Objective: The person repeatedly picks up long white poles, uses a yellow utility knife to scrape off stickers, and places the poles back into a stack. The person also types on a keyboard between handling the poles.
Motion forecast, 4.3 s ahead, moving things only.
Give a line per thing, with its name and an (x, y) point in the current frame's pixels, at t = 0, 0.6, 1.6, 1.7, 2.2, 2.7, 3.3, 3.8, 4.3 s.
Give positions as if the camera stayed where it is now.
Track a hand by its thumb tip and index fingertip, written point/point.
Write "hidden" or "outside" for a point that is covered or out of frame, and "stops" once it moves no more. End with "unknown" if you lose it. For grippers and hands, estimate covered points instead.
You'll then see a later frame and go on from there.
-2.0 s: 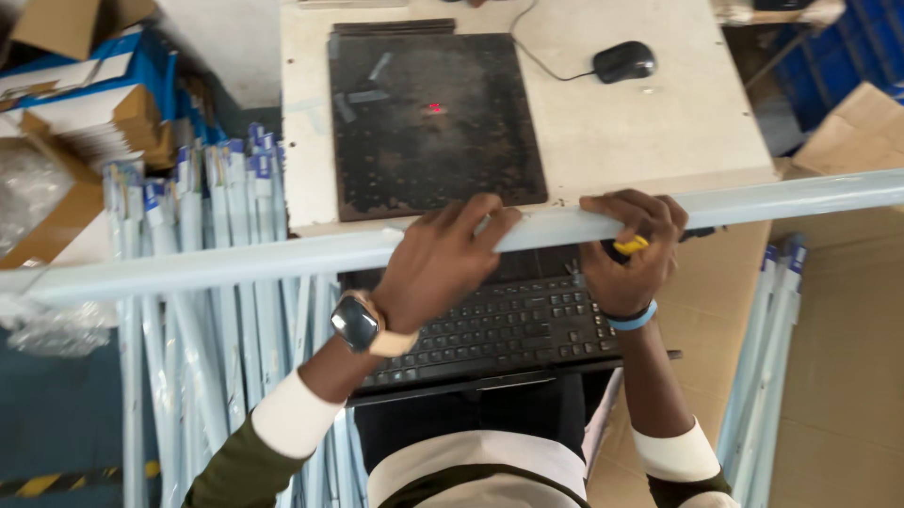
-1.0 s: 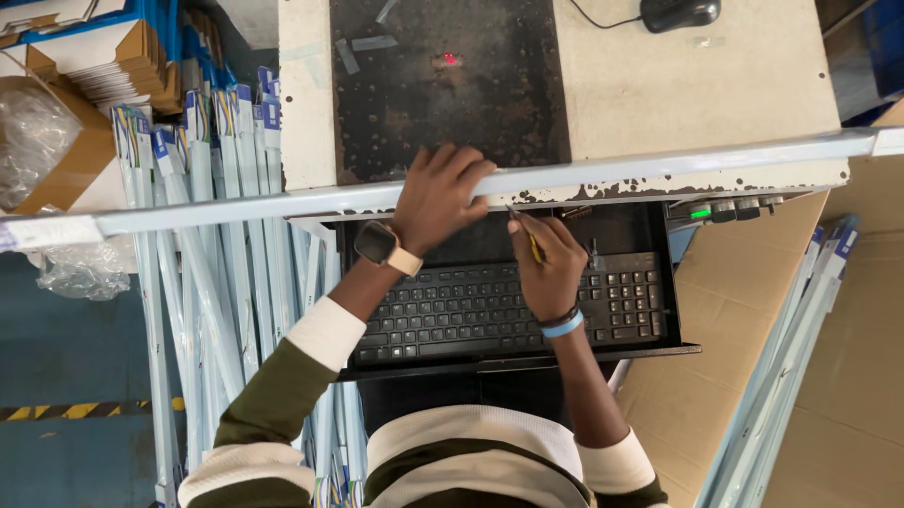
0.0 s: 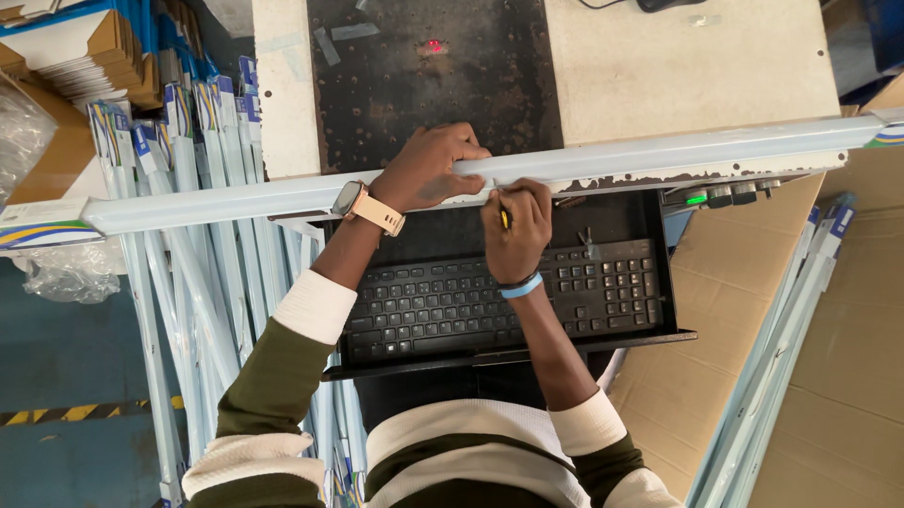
yellow utility knife: (504, 216) (519, 229) (545, 224) (547, 223) (526, 202) (523, 198) (547, 196) (572, 195) (517, 207)
right hand: (492, 194)/(497, 202) (504, 198)/(511, 211) (534, 201)/(539, 212) (535, 201)/(542, 210) (512, 195)/(516, 189) (504, 195)/(507, 190) (531, 192)/(536, 187) (559, 190)/(566, 188) (505, 204)/(505, 200)

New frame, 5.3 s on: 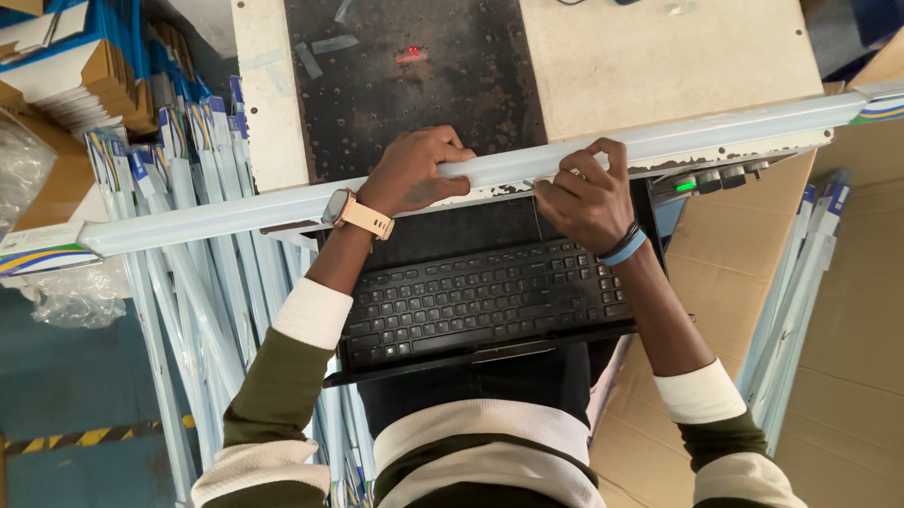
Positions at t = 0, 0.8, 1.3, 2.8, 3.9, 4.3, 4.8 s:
long white wrapped pole: (466, 172) (466, 175) (466, 169) (463, 169) (445, 175) (404, 202) (677, 156)
yellow utility knife: (551, 193) (574, 172) (556, 171) (531, 179) (643, 225) (606, 208) (783, 187)
left hand: (466, 188)/(474, 160) (505, 186)/(509, 154) (490, 168)/(501, 157) (462, 145)/(479, 142) (497, 182)/(483, 156) (469, 199)/(481, 182) (402, 236)/(384, 235)
right hand: (537, 190)/(543, 189) (556, 162)/(550, 159) (546, 156)/(536, 155) (493, 172)/(526, 130) (611, 218)/(616, 199) (574, 200)/(587, 183) (663, 192)/(719, 146)

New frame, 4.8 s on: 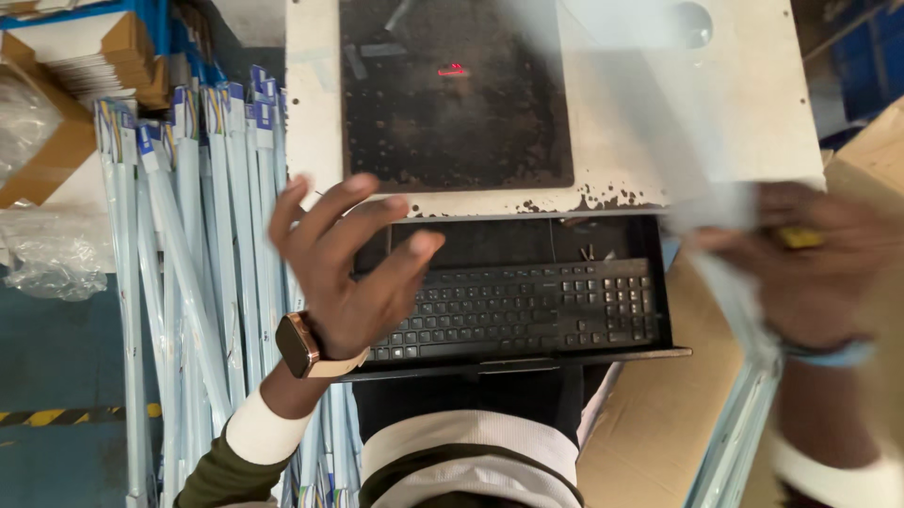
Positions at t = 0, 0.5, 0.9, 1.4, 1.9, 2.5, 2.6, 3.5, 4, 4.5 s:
long white wrapped pole: (702, 198) (631, 156) (582, 127) (386, 134) (441, 91) (440, 74) stops
yellow utility knife: (798, 237) hidden hidden hidden (526, 102) (532, 92) (536, 91) (595, 165) (562, 355) (564, 351)
left hand: (445, 240)/(435, 237) (515, 321)/(481, 206) (412, 200)/(386, 171) (359, 122)/(365, 117) (428, 120)/(424, 79) (457, 102)/(437, 59) stops

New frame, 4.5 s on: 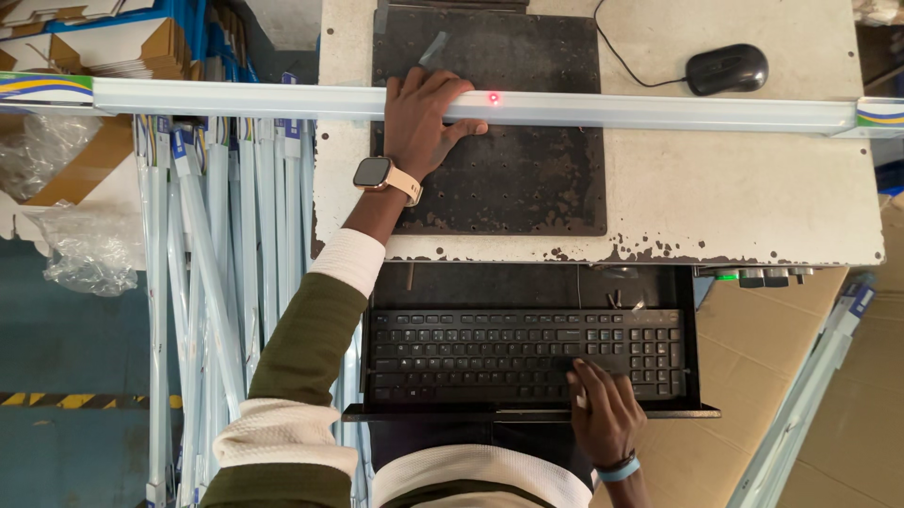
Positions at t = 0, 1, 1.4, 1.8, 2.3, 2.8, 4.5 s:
long white wrapped pole: (475, 107) (472, 107) (472, 105) (470, 106) (472, 107) (473, 106) (67, 361)
yellow utility knife: (583, 398) (584, 394) (584, 395) (583, 397) (584, 396) (583, 397) (619, 303)
left hand: (492, 132)/(467, 92) (491, 131)/(466, 94) (491, 131)/(466, 92) (488, 130)/(464, 93) (491, 130)/(466, 93) (490, 129)/(467, 92) (105, 351)/(39, 357)
right hand: (575, 373)/(578, 361) (575, 370)/(581, 357) (575, 371)/(580, 359) (577, 370)/(580, 360) (578, 370)/(580, 362) (578, 370)/(581, 362) (617, 330)/(603, 320)

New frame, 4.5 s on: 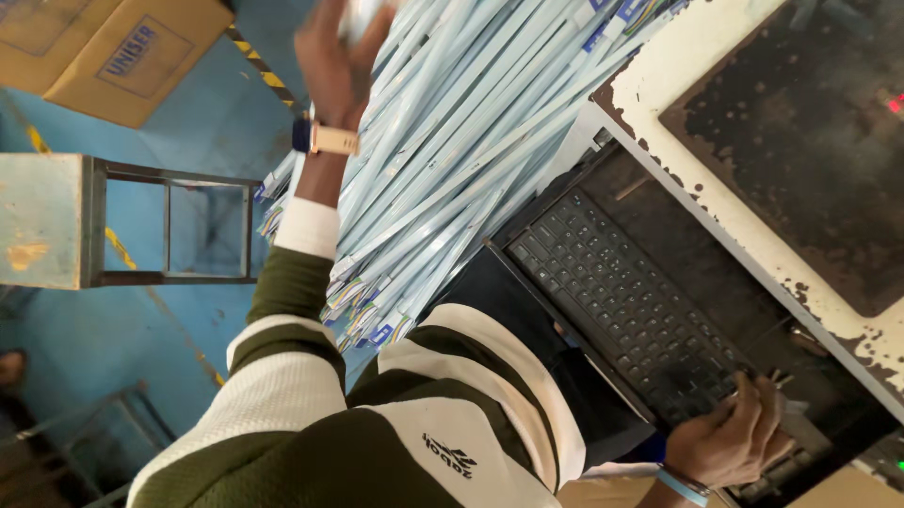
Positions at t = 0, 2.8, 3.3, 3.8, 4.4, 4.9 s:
yellow utility knife: (770, 387) hidden hidden outside outside outside
right hand: (741, 404)/(733, 385) outside outside outside unknown

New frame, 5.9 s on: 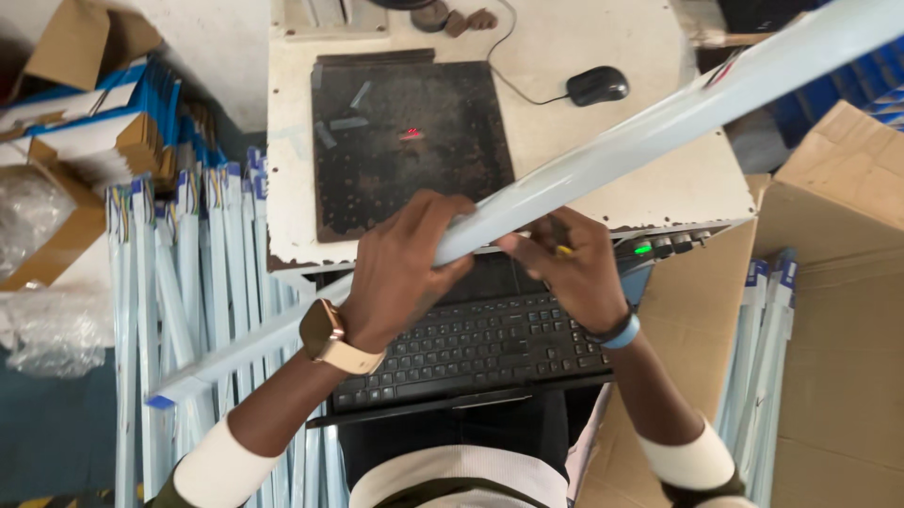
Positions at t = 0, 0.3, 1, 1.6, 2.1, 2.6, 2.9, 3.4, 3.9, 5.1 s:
yellow utility knife: (562, 251) (576, 294) (505, 251) (482, 239) (477, 241) (515, 245) (519, 237) (519, 236) (533, 239) (515, 211)
long white wrapped pole: (530, 198) (435, 228) (445, 211) stops
left hand: (471, 259)/(467, 208) (441, 245)/(444, 210) (444, 216)/(447, 199) (459, 219)/(455, 204) (461, 218)/(454, 206) (461, 218)/(456, 205) (461, 218)/(455, 205) (461, 221)/(456, 203) (463, 220)/(456, 207) (464, 221)/(459, 201)
right hand: (514, 245)/(513, 228) (544, 288)/(543, 273) (492, 232)/(489, 230) (473, 222)/(478, 224) (469, 225)/(475, 229) (505, 225)/(508, 228) (508, 218)/(512, 219) (508, 219)/(513, 219) (518, 221)/(520, 216) (508, 215)/(510, 208)

